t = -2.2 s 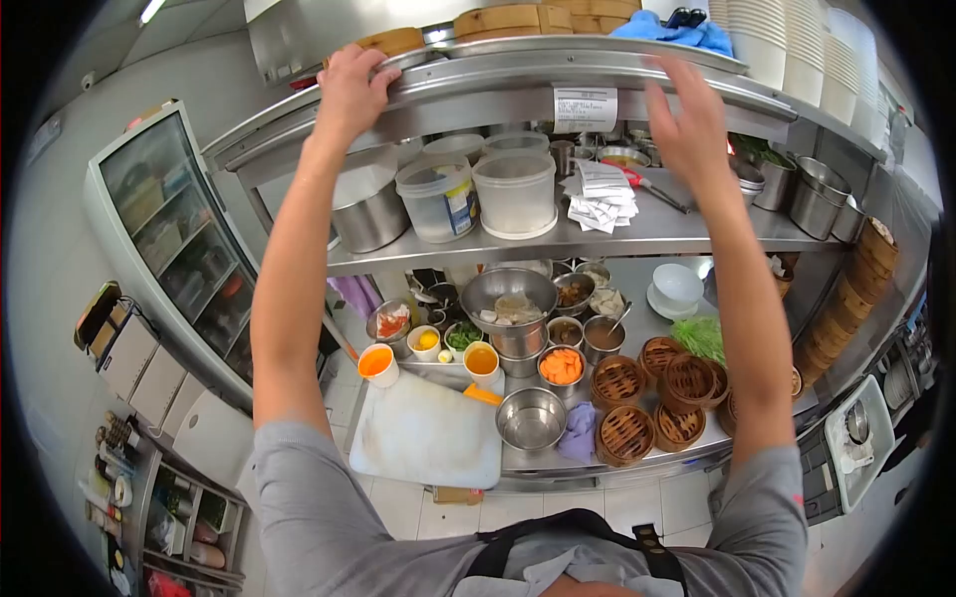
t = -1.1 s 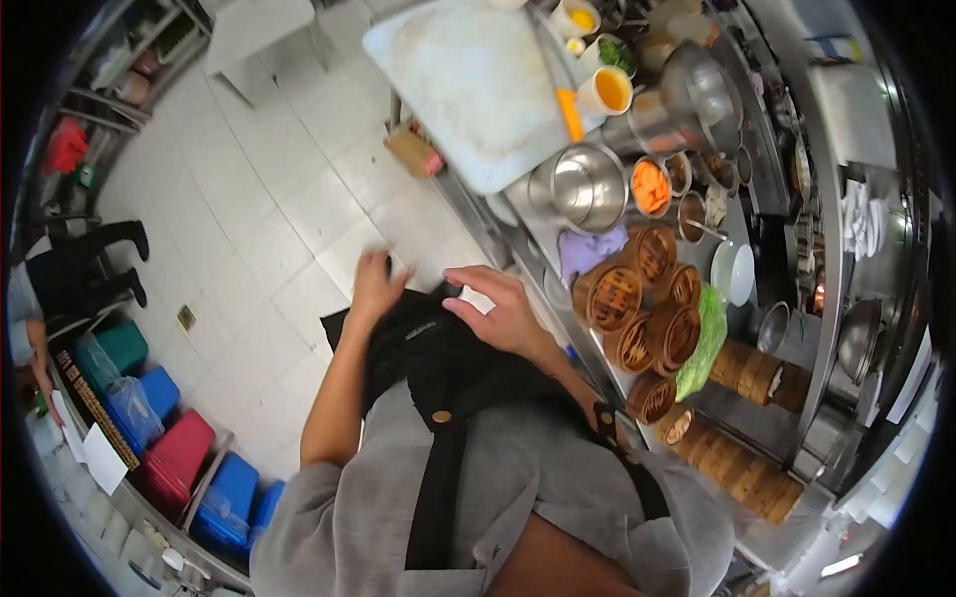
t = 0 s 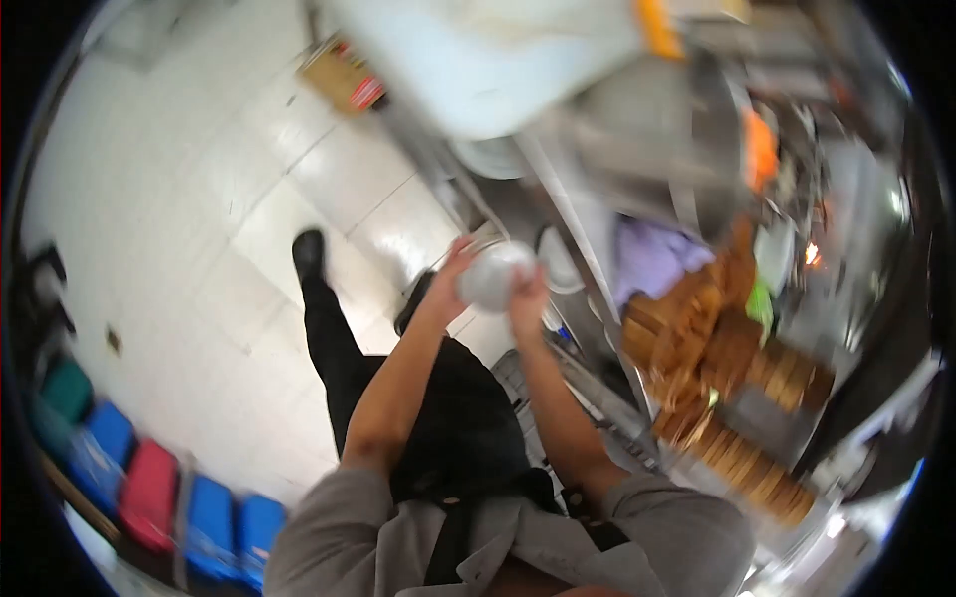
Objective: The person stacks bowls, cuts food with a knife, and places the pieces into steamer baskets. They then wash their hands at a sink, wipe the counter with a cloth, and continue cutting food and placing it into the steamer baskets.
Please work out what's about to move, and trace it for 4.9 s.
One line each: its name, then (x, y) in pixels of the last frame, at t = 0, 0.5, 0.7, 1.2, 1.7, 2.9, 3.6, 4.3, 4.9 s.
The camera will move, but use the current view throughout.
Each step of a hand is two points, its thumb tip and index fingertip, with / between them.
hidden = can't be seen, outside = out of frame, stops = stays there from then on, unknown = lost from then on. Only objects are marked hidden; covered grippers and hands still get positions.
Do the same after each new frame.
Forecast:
small white dish: hidden (618, 375) (686, 324) stops
small white dish: hidden hidden hidden hidden (749, 270) (734, 247) stops
small white dish: hidden hidden hidden hidden hidden (769, 314) (726, 377) (719, 374) (712, 372)
small white dish: (496, 276) (519, 427) (611, 415) (730, 373) (742, 313) (797, 353) (795, 360) (784, 408) (690, 409)
left hand: (473, 252)/(479, 233) (526, 393)/(556, 360) (647, 383)/(651, 355) (779, 326)/(762, 324) (780, 277)/(760, 275) (830, 322)/(807, 333) (816, 353)/(804, 339) (806, 404)/(809, 386) (474, 323)/(458, 315)
right hand: (515, 263)/(526, 251) (669, 412)/(664, 401) (722, 366)/(715, 365) (753, 377)/(752, 374) (791, 311)/(789, 310) (795, 351)/(791, 343) (745, 403)/(745, 403) (779, 409)/(784, 400) (685, 400)/(704, 398)

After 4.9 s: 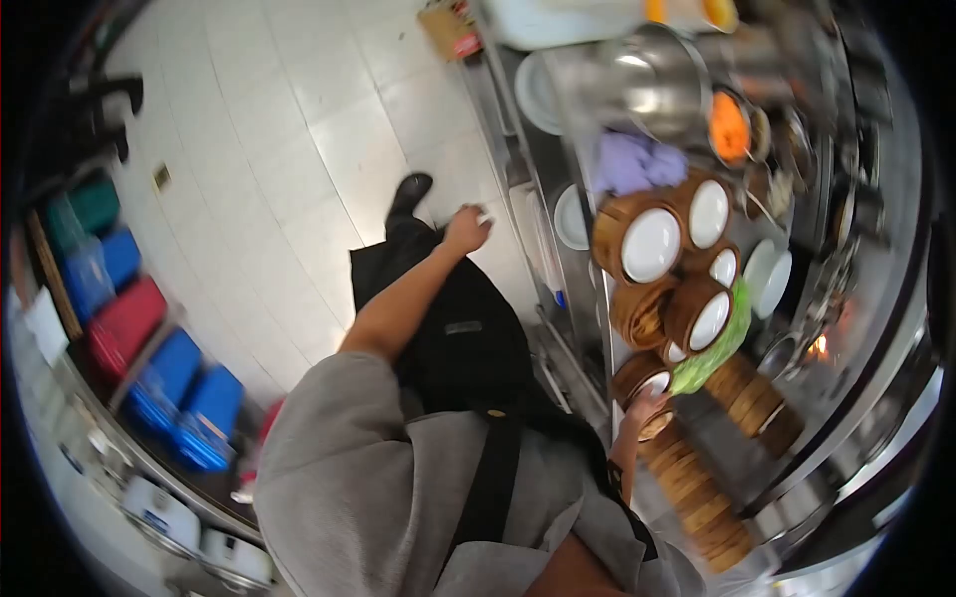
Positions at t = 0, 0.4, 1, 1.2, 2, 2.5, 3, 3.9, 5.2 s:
orange-handled knife: (657, 9) (657, 9) (657, 9) (657, 9) (657, 9) (657, 9) (657, 9) outside outside
left hand: (495, 219)/(485, 212) (589, 182)/(577, 169) (615, 172)/(616, 166) (559, 198)/(560, 197) (659, 322)/(650, 312) (640, 100)/(607, 81) (444, 4)/outside outside outside
right hand: (652, 377)/(671, 387) (663, 436)/(681, 434) (539, 431)/(557, 426) (501, 430)/(513, 414) (644, 384)/(652, 375) (540, 312)/(537, 286) (481, 157)/(473, 141) (670, 9)/(682, 8) outside

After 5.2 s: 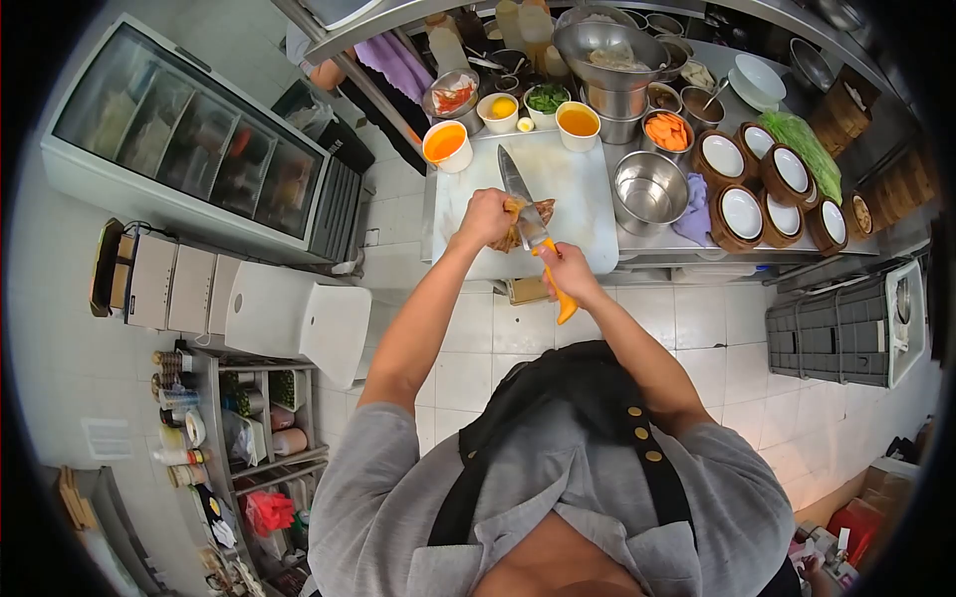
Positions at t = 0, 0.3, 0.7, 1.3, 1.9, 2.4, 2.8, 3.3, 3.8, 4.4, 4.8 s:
orange-handled knife: (533, 228) (556, 279) (565, 203) (555, 199) stops
plastic bag of braised food: (520, 224) (511, 221) (501, 226) (620, 223) (714, 214) (717, 212) (719, 217) (722, 214) (714, 210) (710, 81) hidden
left hand: (514, 212)/(511, 204) (506, 193)/(506, 188) (476, 210)/(478, 206) (639, 225)/(646, 189) (728, 199)/(738, 185) (730, 189)/(735, 183) (728, 188)/(730, 184) (738, 186)/(738, 182) (735, 182)/(735, 174) (675, 157)/(669, 139) (491, 302)/(482, 302)
right hand: (539, 244)/(542, 258) (572, 289)/(571, 302) (556, 237)/(546, 204) (669, 234)/(673, 210) (770, 221)/(768, 214) (770, 209)/(769, 207) (751, 186)/(750, 184) (764, 202)/(764, 191) (742, 187)/(741, 180) (749, 72)/(741, 61) (641, 296)/(624, 267)

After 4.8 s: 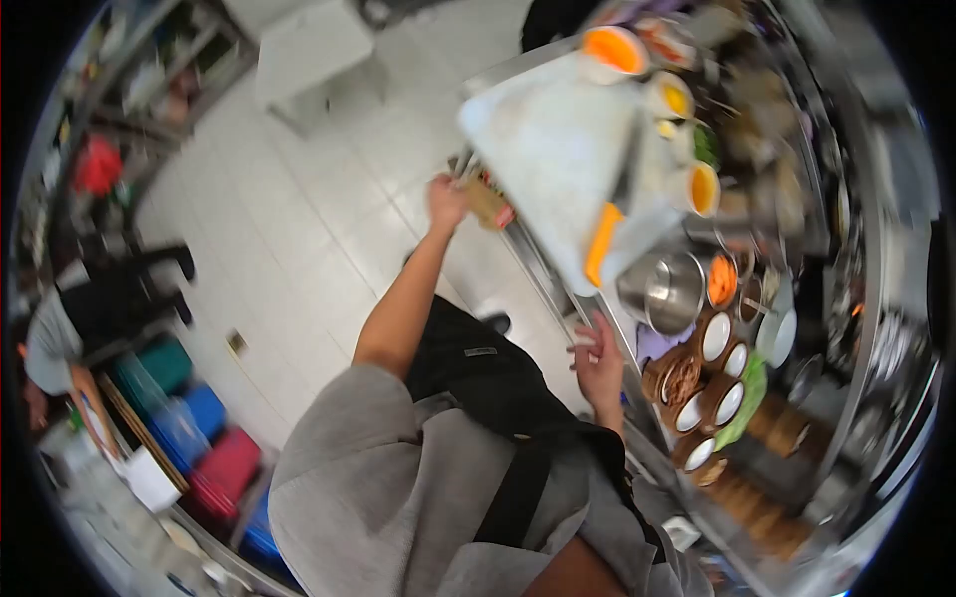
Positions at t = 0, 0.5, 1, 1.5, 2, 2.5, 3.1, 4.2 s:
orange-handled knife: (615, 201) (615, 201) (615, 201) (615, 201) (622, 209) (630, 233) (594, 286) (647, 192)
plastic bag of braised food: hidden hidden hidden (540, 167) (537, 156) (569, 166) (549, 140) (714, 324)
left hand: (464, 185)/(458, 176) (515, 162)/(525, 152) (485, 177)/(490, 167) (551, 199)/(557, 180) (575, 157)/(570, 144) (630, 179)/(626, 173) (581, 117)/(580, 117) (758, 330)/(757, 325)
right hand: (583, 350)/(600, 317) (620, 408)/(628, 401) (663, 321)/(672, 316) (626, 272)/(652, 255) (602, 252)/(629, 239) (646, 270)/(631, 253) (593, 319)/(593, 300) (738, 362)/(735, 356)

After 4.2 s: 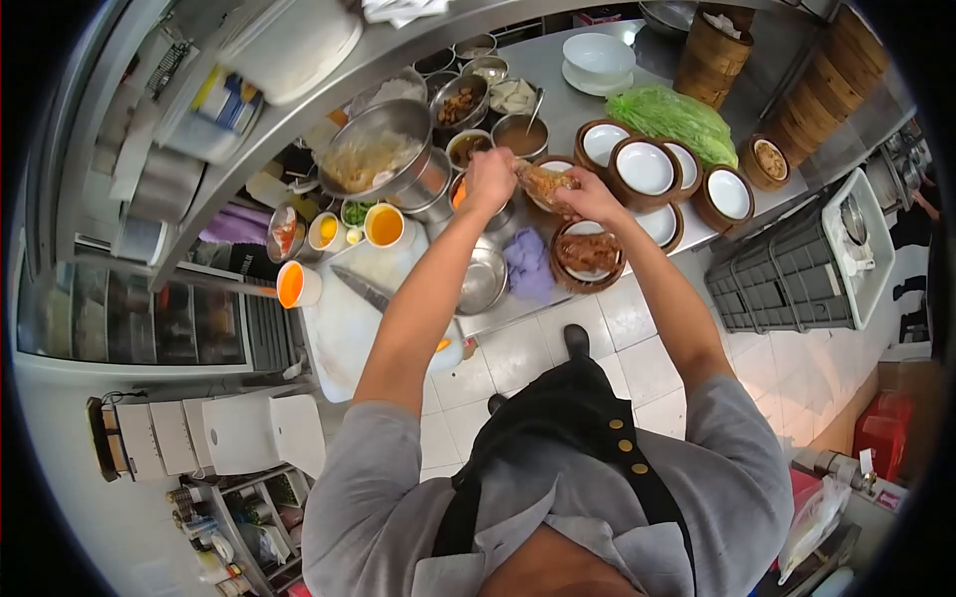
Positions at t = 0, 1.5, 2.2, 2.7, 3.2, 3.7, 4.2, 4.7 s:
plastic bag of braised food: (544, 185) (564, 186) (524, 153) (525, 157) (455, 98) (368, 159) stops
left hand: (513, 161)/(510, 158) (559, 166)/(559, 159) (528, 149)/(525, 142) (526, 155)/(525, 147) (430, 89)/(438, 82) (337, 418)/(325, 430) (435, 357)/(425, 356) (407, 343)/(396, 341)
right hand: (551, 190)/(556, 182) (578, 167)/(576, 161) (576, 197)/(582, 177) (551, 180)/(552, 166) (580, 155)/(570, 135) (510, 257)/(486, 240) (520, 275)/(512, 249) (484, 378)/(460, 362)

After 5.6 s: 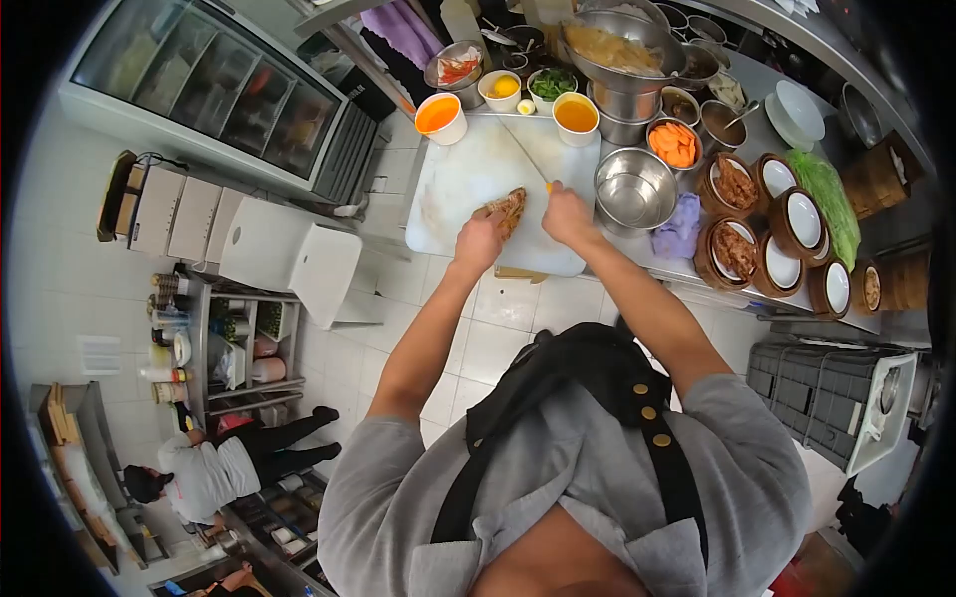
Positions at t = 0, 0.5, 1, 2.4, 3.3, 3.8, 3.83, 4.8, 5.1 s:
orange-handled knife: (535, 166) (524, 203) (540, 259) (597, 169) stops
plastic bag of braised food: (505, 213) (501, 211) (497, 198) (805, 217) stops
left hand: (499, 228)/(500, 211) (494, 183)/(495, 183) (474, 174)/(479, 175) (795, 219)/(795, 184) (803, 211)/(806, 203) (805, 187)/(805, 188) (803, 184)/(802, 185) (791, 200)/(790, 180) (803, 188)/(803, 185)
right hand: (557, 207)/(561, 187) (545, 220)/(535, 219) (562, 263)/(554, 266) (826, 233)/(826, 230) (826, 237)/(826, 230) (837, 232)/(836, 232) (838, 232)/(837, 232) (825, 209)/(824, 200) (818, 212)/(816, 189)

